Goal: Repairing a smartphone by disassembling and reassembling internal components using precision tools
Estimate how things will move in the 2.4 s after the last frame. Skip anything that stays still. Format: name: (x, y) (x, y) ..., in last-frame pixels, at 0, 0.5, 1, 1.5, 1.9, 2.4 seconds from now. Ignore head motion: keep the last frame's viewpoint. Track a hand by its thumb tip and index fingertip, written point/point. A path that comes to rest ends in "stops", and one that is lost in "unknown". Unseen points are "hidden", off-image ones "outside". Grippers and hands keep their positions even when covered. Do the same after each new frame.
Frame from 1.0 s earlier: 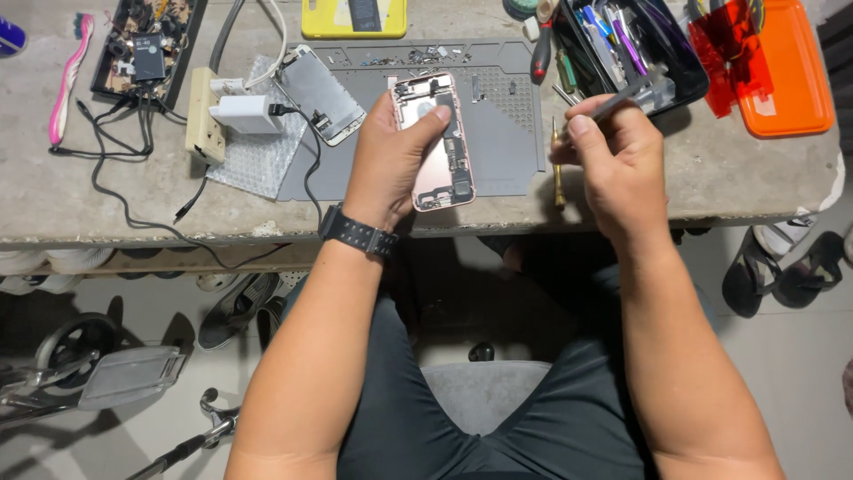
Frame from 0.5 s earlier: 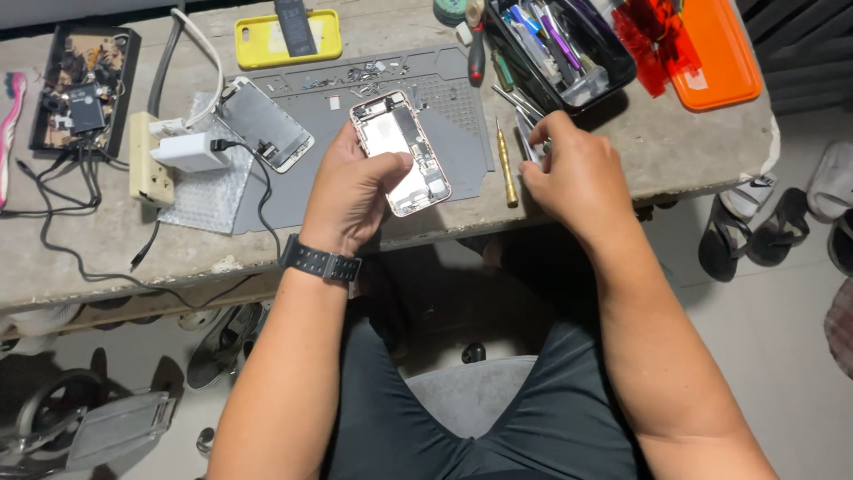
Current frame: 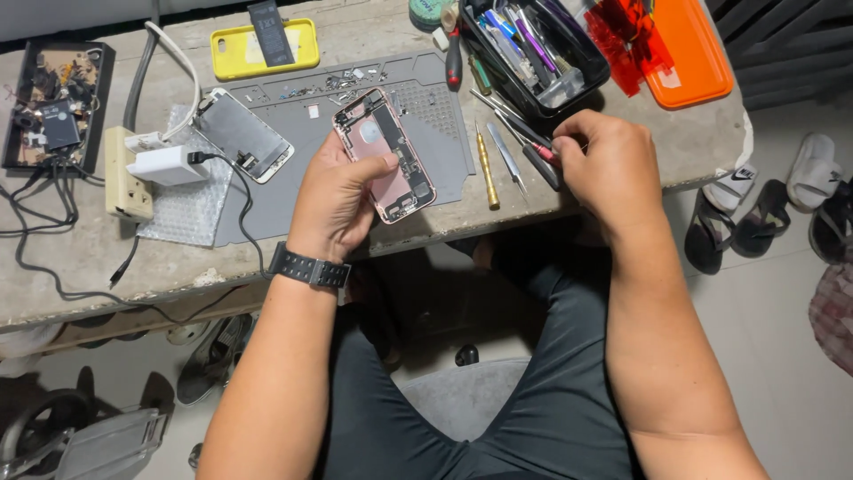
opened rose-gold phone housing: (384, 156) (398, 154) (433, 151) stops
left hand: (398, 162)/(375, 120) (412, 158)/(390, 118) (439, 156)/(423, 112) (447, 154)/(425, 120) stops
right hand: (562, 142)/(556, 137) (569, 151)/(564, 145) (490, 172)/(484, 163) (479, 171)/(473, 154) stops

